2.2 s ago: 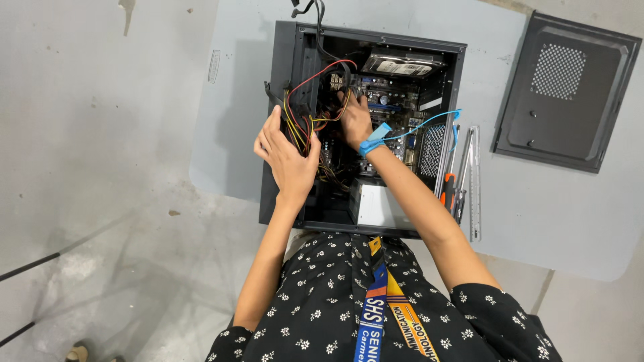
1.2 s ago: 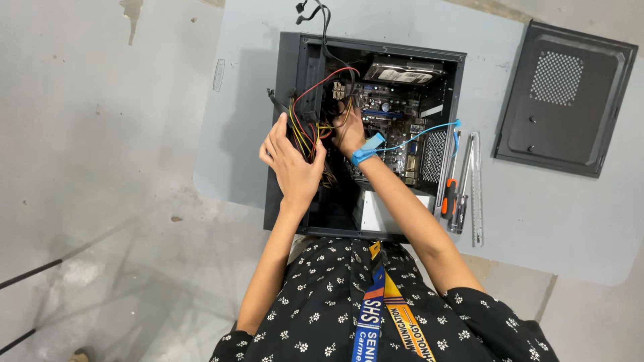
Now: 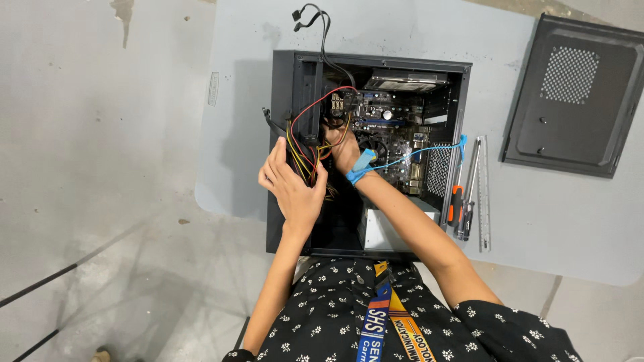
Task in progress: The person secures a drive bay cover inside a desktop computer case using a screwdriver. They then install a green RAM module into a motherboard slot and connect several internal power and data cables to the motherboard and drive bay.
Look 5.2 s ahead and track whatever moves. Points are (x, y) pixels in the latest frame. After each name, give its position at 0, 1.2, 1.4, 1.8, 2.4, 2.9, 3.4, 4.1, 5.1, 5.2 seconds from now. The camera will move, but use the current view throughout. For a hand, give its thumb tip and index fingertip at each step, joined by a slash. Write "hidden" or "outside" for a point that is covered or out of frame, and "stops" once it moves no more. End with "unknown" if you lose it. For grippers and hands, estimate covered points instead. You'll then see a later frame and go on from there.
bundle of red, yellow and black power cables: (307, 151) (310, 152) (310, 150) (324, 149) (353, 160) (378, 156) (401, 170) (401, 174) (373, 180) (374, 179)
black SATA data cable: (324, 46) (324, 46) (324, 46) (339, 51) (379, 95) hidden hidden hidden hidden hidden
left hand: (319, 168)/(285, 144) (321, 169)/(288, 147) (321, 165)/(288, 145) (325, 164)/(309, 144) (336, 169)/(302, 146) (399, 126)/(395, 100) (436, 176)/(443, 127) (411, 170)/(425, 126) (350, 137)/(343, 101) (360, 140)/(359, 116)
right hand: (318, 133)/(310, 118) (318, 147)/(315, 128) (334, 145)/(326, 130) (347, 136)/(347, 127) (433, 150)/(412, 146) (491, 175)/(441, 164) (455, 174)/(442, 169) (452, 182)/(433, 193) (467, 207)/(454, 224) (478, 197)/(462, 213)

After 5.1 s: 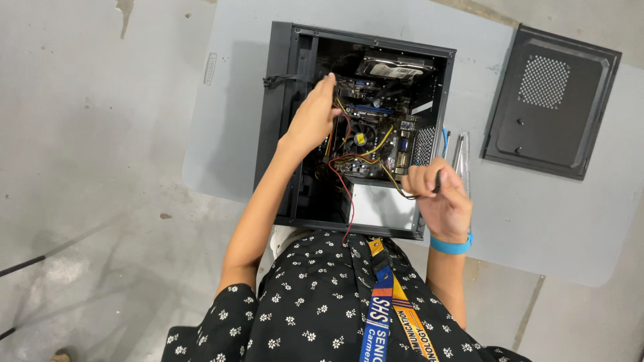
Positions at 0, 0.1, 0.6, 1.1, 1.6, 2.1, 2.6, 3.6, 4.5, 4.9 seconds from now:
bundle of red, yellow and black power cables: (358, 156) (359, 156) (348, 143) (362, 151) (366, 149) (370, 142) (358, 138) (372, 135) (362, 128) (363, 129)
left hand: (338, 118)/(333, 82) (347, 122)/(348, 99) (331, 103)/(322, 99) (374, 123)/(378, 105) (383, 113)/(392, 98) (369, 102)/(378, 101) (350, 76)/(346, 78) (350, 55)/(360, 44) (353, 54)/(363, 41) (358, 56)/(364, 44)
right hand: (445, 178)/(433, 195) (455, 170)/(440, 185) (362, 188)/(369, 151) (392, 159)/(389, 149) (391, 170)/(386, 172) (385, 161)/(379, 158) (374, 145)/(380, 128) (392, 108)/(394, 98) (411, 105)/(443, 79) (407, 105)/(443, 79)

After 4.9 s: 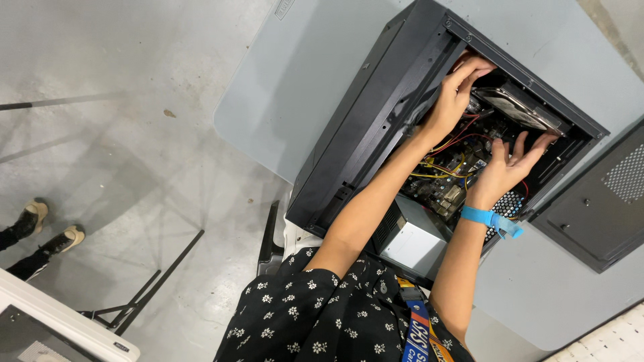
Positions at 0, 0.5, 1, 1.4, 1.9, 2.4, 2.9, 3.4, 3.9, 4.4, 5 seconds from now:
bundle of red, yellow and black power cables: (445, 153) (446, 152) (446, 153) (449, 163) (450, 159) (452, 161) (442, 137) (434, 143) (444, 145) (432, 128) (434, 122)
left hand: (492, 67)/(513, 58) (490, 70)/(511, 59) (484, 70)/(508, 62) (475, 87)/(508, 61) (475, 80)/(490, 59) (466, 94)/(498, 69) (409, 175)/(433, 126) (393, 180)/(422, 143) (417, 150)/(405, 155) (413, 139)/(400, 131) (419, 133)/(424, 145)
right hand: (502, 140)/(565, 135) (501, 141)/(565, 134) (508, 154)/(555, 135) (506, 163)/(559, 138) (507, 163)/(559, 137) (504, 162)/(557, 138) (504, 144)/(539, 132) (429, 197)/(447, 163) (493, 159)/(482, 144) (451, 181)/(453, 174) (443, 175)/(459, 166)

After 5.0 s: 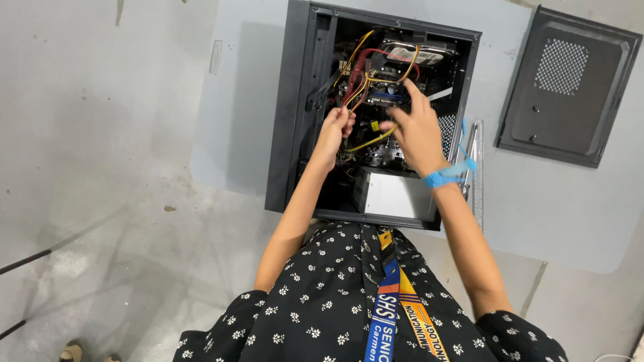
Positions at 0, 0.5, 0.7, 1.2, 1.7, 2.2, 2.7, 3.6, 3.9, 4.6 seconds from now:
bundle of red, yellow and black power cables: (356, 95) (366, 103) (362, 103) (364, 94) (366, 98) (363, 110) stops
left hand: (348, 107)/(359, 116) (360, 125)/(360, 108) (356, 112)/(355, 104) (358, 106)/(356, 112) (362, 108)/(357, 112) (368, 120)/(358, 114) stops
right hand: (381, 129)/(393, 119) (429, 132)/(426, 136) (415, 147)/(419, 141) (401, 131)/(409, 131) (396, 135)/(401, 118) (400, 163)/(396, 158) (400, 175)/(396, 166) (399, 164)/(402, 150) (405, 162)/(413, 147) (396, 174)/(412, 161)

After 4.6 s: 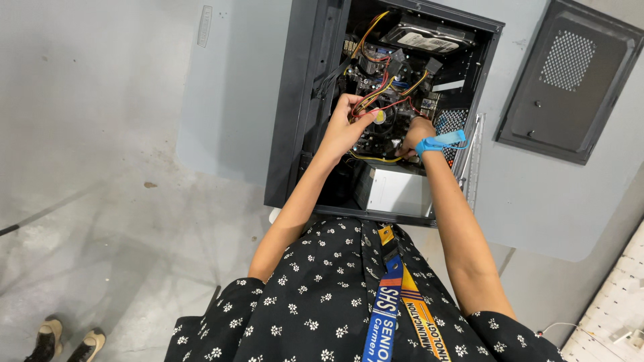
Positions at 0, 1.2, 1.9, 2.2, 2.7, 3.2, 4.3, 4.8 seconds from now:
bundle of red, yellow and black power cables: (372, 99) (371, 100) (375, 96) (374, 98) (372, 97) (373, 95) (376, 116) (387, 119)
left hand: (380, 114)/(370, 103) (377, 117)/(368, 104) (380, 117)/(372, 105) (379, 116)/(372, 105) (379, 116)/(372, 104) (377, 116)/(371, 105) (363, 145)/(365, 120) (356, 150)/(374, 132)
right hand: (397, 165)/(413, 152) (403, 156)/(406, 149) (396, 148)/(397, 153) (389, 145)/(392, 152) (394, 143)/(394, 149) (388, 168)/(401, 155) (395, 128)/(399, 106) (422, 145)/(411, 101)

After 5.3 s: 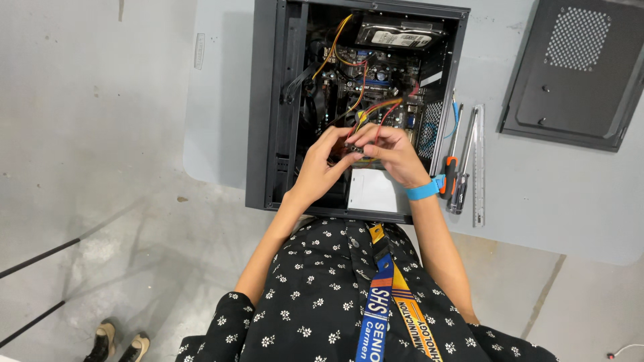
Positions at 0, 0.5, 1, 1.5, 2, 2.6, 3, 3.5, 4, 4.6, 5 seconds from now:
open black desktop computer case: (358, 107) (358, 107) (358, 107) (358, 107) (358, 107) (358, 107) (358, 107) (357, 102) (355, 98) (389, 104) (386, 118)
bundle of red, yellow and black power cables: (358, 136) (323, 165) (331, 155) (331, 155) (324, 176) stops
black SATA data cable: hidden hidden hidden hidden (392, 86) (373, 140) (382, 140) hidden hidden hidden hidden
left hand: (362, 161)/(358, 138) (317, 176)/(305, 197) (343, 170)/(332, 183) (332, 182)/(337, 180) (350, 163)/(349, 163) (374, 136)/(374, 132) (376, 145)/(373, 136) (359, 29)/outside outside (294, 124)/(278, 134) (292, 160)/(281, 164)
right hand: (362, 155)/(359, 149) (349, 153)/(338, 177) (386, 95)/(395, 84) (382, 98)/(402, 76) (382, 78)/(395, 73) (366, 158)/(376, 149) (368, 155)/(374, 146) (381, 163)/(378, 161) (406, 142)/(401, 139) (415, 67)/(419, 70) (395, 76)/(383, 74)

